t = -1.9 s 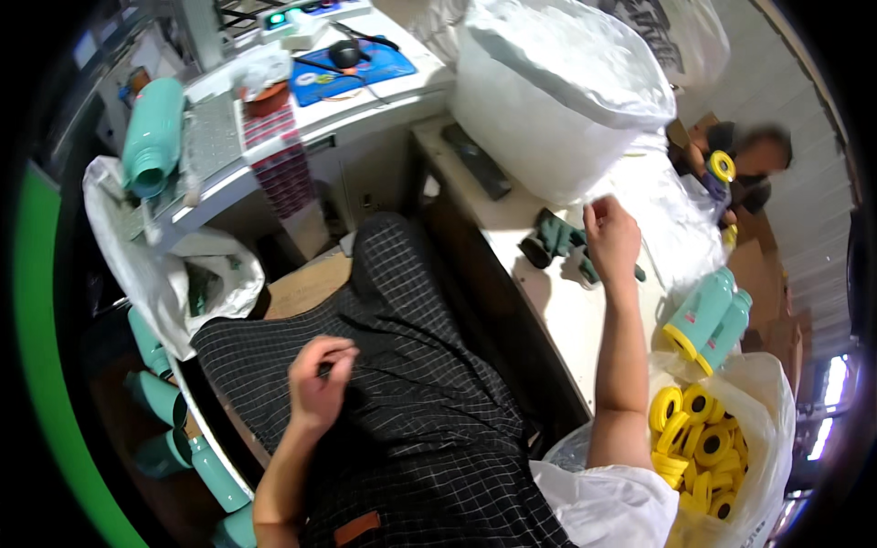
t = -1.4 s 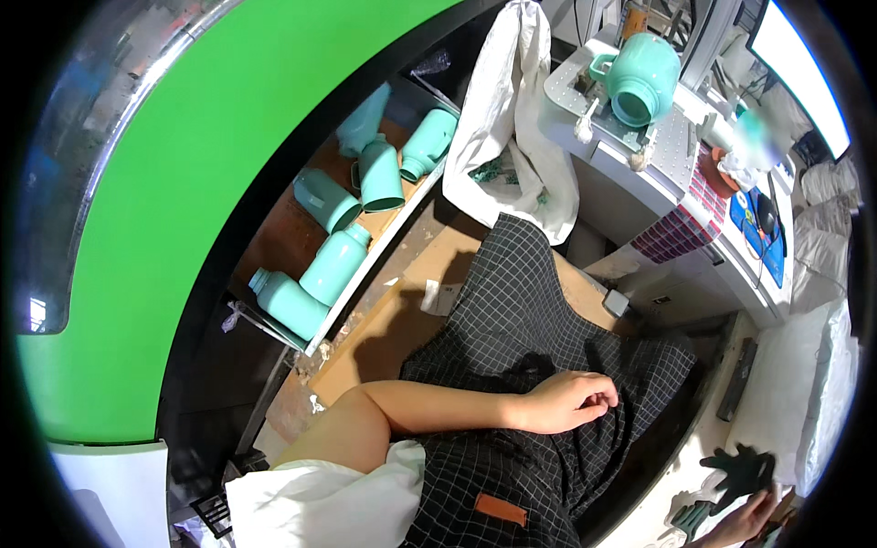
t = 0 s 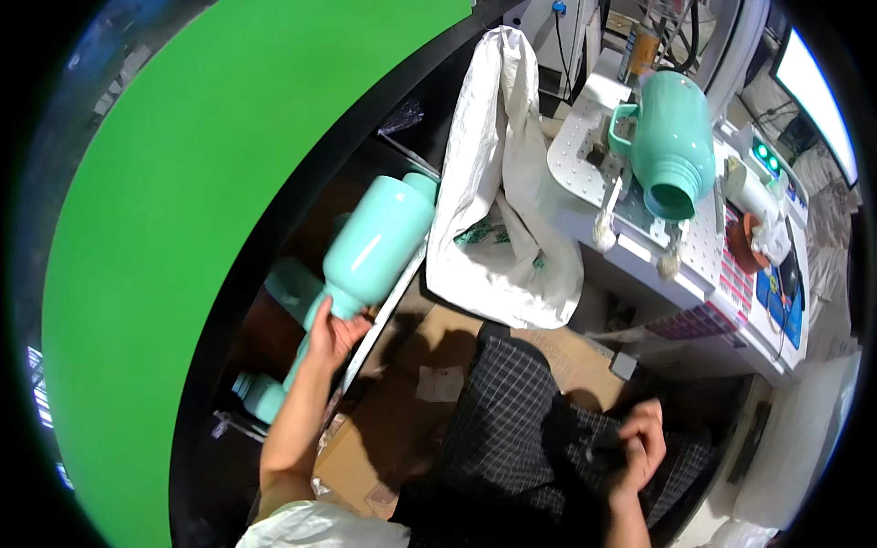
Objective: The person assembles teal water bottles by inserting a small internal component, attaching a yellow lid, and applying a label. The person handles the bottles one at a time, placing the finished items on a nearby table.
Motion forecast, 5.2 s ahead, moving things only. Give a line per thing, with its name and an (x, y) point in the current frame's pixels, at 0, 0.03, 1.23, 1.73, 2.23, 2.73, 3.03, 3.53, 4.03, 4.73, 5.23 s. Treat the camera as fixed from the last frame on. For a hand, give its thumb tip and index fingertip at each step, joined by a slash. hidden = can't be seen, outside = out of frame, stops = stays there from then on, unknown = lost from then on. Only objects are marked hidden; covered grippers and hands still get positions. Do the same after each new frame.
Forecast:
teal bottle with handle: (377, 242) (384, 254) (466, 370) (466, 370) (436, 368) (326, 361) (275, 357) stops
green and grey work glove: (598, 441) (591, 445) (639, 466) (620, 451) (611, 480) (587, 466) (608, 462) (638, 485) (665, 484) (672, 451) hidden
left hand: (326, 286)/(349, 289) (323, 307)/(353, 306) (607, 424)/(614, 412) (588, 477)/(596, 467) (425, 378)/(411, 395) (296, 405)/(302, 397) (467, 451)/(479, 429) (589, 486)/(601, 478) (626, 443)/(644, 437) (660, 361)/(667, 329) (637, 398)/(641, 390)
right hand: (626, 436)/(623, 434) (614, 429)/(613, 426) (651, 419)/(665, 404) (628, 459)/(631, 455) (646, 474)/(640, 479) (620, 460)/(616, 453) (600, 449)/(598, 446) (633, 463)/(631, 460) (600, 495)/(611, 492) (584, 500)/(595, 491) (724, 529)/(716, 539)

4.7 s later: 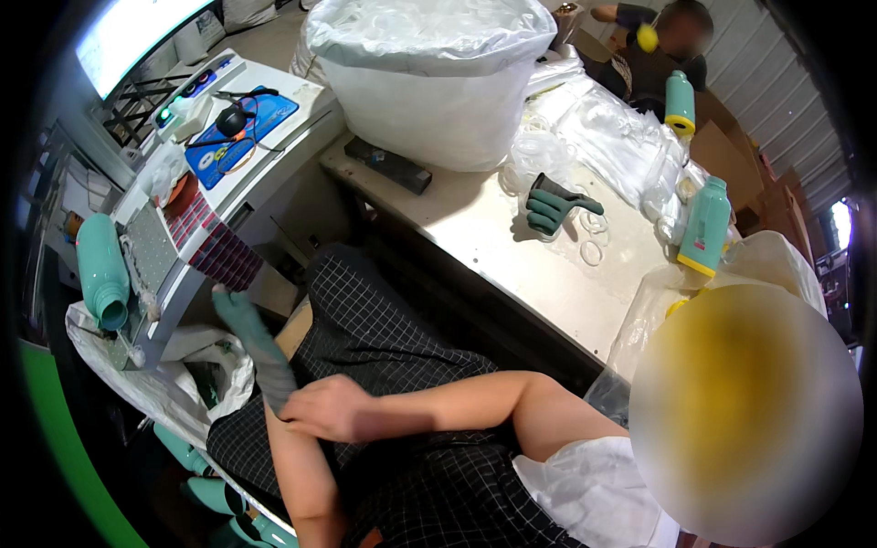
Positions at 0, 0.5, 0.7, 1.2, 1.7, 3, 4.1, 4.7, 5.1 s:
teal bottle with handle: (212, 495) (212, 495) (212, 495) (212, 495) (212, 495) (212, 495) (212, 498) (203, 476) (262, 432)
green and grey work glove: (556, 205) (540, 206) (563, 214) (362, 377) (288, 423) (280, 351) hidden hidden hidden
left hand: (228, 314)/(219, 292) (256, 339)/(265, 323) (274, 361)/(278, 346) (360, 372)/(363, 372) (262, 414)/(260, 400) (385, 387)/(378, 385) (213, 466)/(212, 473) (231, 517)/(227, 497) (300, 471)/(233, 464)
right hand: (295, 429)/(292, 417) (529, 180)/(546, 187) (589, 184)/(587, 191) (337, 367)/(352, 357) (313, 447)/(281, 420) (252, 316)/(231, 314) (312, 362)/(288, 335) (253, 443)/(230, 383) (318, 442)/(274, 378)

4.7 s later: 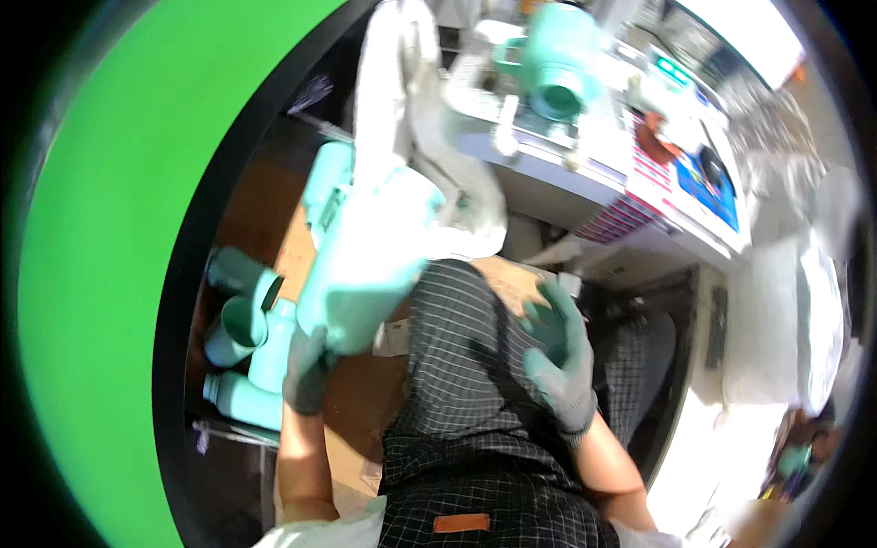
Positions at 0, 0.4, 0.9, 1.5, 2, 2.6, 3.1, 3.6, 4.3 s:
teal bottle with handle: (367, 260) (697, 434) (632, 458) (615, 396) (629, 446) (611, 460) (633, 454) (677, 435) (656, 428)
translucent sealing ring: hidden hidden hidden hidden hidden hidden (711, 501) (713, 444) (628, 426)
teal cross-shaped plastic piece: hidden (596, 396) (551, 461) (520, 354) (585, 437) (696, 431) hidden hidden hidden
left hand: (330, 319)/(340, 291) (519, 425)/(492, 351) (551, 473)/(571, 413) (541, 372)/(519, 319) (583, 452)/(632, 380) (573, 487)/(612, 420) (556, 459)/(587, 393) (586, 450)/(632, 395) (572, 445)/(571, 416)
right hand: (529, 365)/(555, 293) (581, 437)/(626, 372) (617, 350)/(624, 342) (606, 361)/(615, 340) (588, 460)/(589, 437) (705, 408)/(703, 394) (650, 406)/(657, 403) (704, 443)/(707, 439) (567, 463)/(590, 430)

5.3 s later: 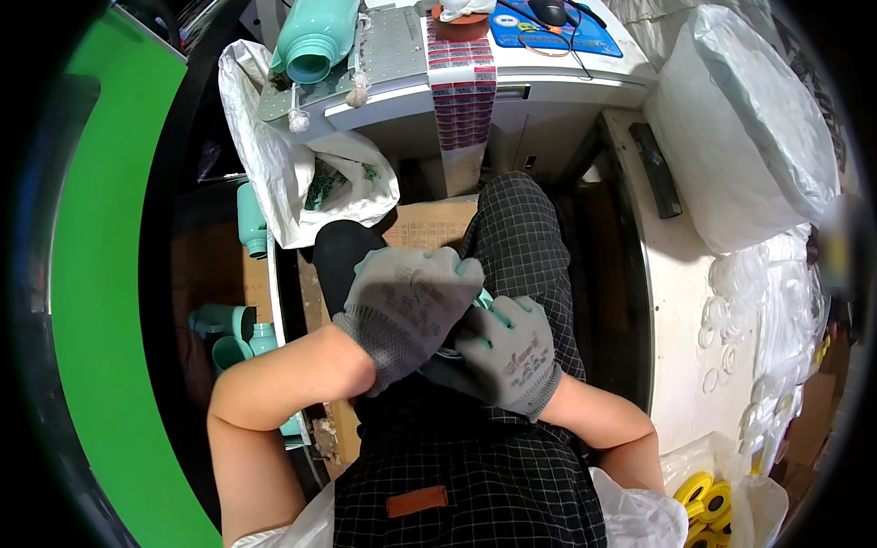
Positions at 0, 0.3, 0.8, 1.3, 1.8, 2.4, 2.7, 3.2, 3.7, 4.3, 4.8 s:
teal bottle with handle: (317, 37) (317, 37) (317, 37) (317, 37) (317, 37) (294, 39) (296, 306) (347, 321) (408, 323) (461, 287) (502, 323)
teal bottle with handle: (452, 322) (500, 351) (582, 239) (571, 245) (566, 249) (532, 66) (299, 28) (328, 10) (309, 29) stops
yellow screw lid: hidden hidden hidden hidden hidden hidden hidden hidden (702, 494) (722, 479) (657, 347)
small red and white label: hidden hidden hidden (456, 115) (519, 201) (469, 11) hidden hidden hidden hidden hidden
left hand: (455, 301)/(463, 272) (506, 355)/(504, 303) (470, 79)/(460, 64) (472, 116)/(467, 110) (511, 207)/(494, 203) (312, 96)/(295, 50) (375, 325)/(320, 257) (403, 337)/(379, 274) (354, 289)/(351, 250) (351, 269)/(347, 227) (384, 281)/(405, 277)
right hand: (440, 369)/(462, 347) (548, 380)/(577, 330) (594, 344)/(658, 287) (569, 346)/(634, 294) (561, 349)/(629, 297) (568, 164)/(640, 105) (359, 85)/(333, 19) (313, 73)/(303, 34) (660, 341)/(690, 330) (708, 462)/(719, 470) (572, 358)/(612, 289)

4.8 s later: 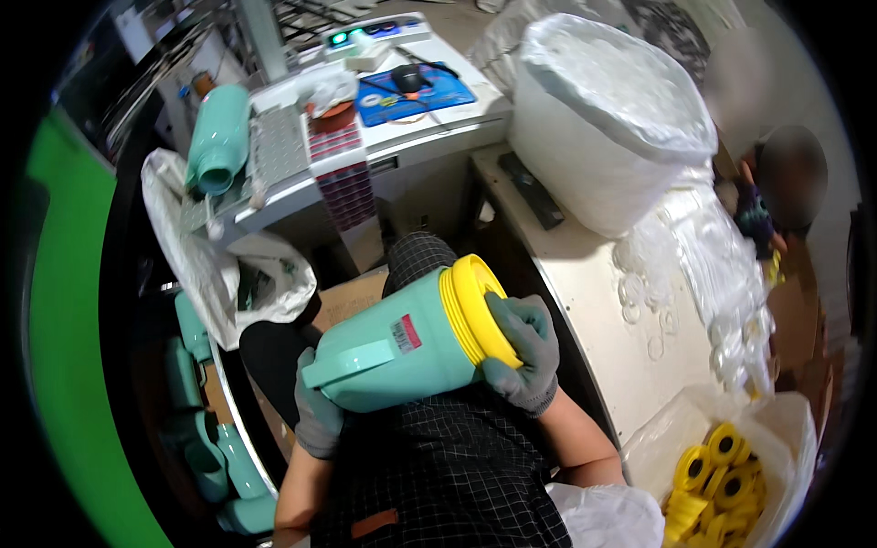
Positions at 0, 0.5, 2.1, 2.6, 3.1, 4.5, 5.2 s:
teal bottle with handle: (391, 345) (389, 354) hidden (729, 319) stops
teal bottle with handle: hidden hidden (203, 491) (256, 452) (318, 474) (253, 467) (368, 436)
yellow screw lid: (480, 312) (466, 325) hidden hidden (765, 308) stops
teal cross-shaped plastic piece: hidden hidden hidden hidden (401, 498) (311, 324) hidden
left hand: (314, 355)/(331, 348) (303, 356)/(312, 348) (240, 490)/(223, 482) (223, 499)/(223, 489) (425, 523)/(397, 436) (376, 515)/(351, 443) (367, 463)/(363, 390)
right hand: (473, 366)/(487, 301) (487, 379)/(486, 322) (567, 298)/(563, 267) (408, 352)/(356, 363) (409, 475)/(381, 439) (306, 327)/(301, 271) (645, 362)/(652, 358)

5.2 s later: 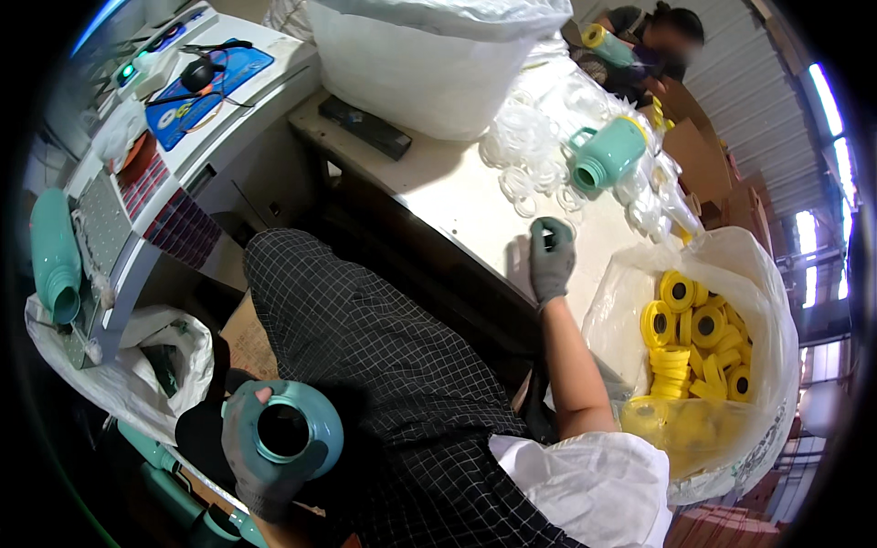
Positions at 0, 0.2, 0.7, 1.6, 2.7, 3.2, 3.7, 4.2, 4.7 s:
teal bottle with handle: (290, 430) (292, 420) (288, 422) (273, 415) (278, 422) (295, 430) (372, 388) (376, 248) (367, 253)
translucent sealing ring: (565, 230) (559, 223) (564, 235) (259, 377) (276, 420) (300, 433) hidden hidden hidden
left hand: (314, 452)/(265, 390) (312, 436)/(265, 375) (301, 430)/(253, 376) (319, 431)/(282, 403) (268, 412)/(261, 396) (285, 409)/(277, 400) (365, 394)/(304, 342) (204, 247)/(205, 250) (182, 237)/(156, 234)
right hand: (532, 229)/(538, 223) (549, 233)/(555, 226) (552, 238)/(568, 229) (311, 428)/(294, 397) (314, 451)/(299, 430) (330, 457)/(321, 431) (442, 354)/(423, 315) (455, 296)/(470, 235) (436, 316)/(458, 234)

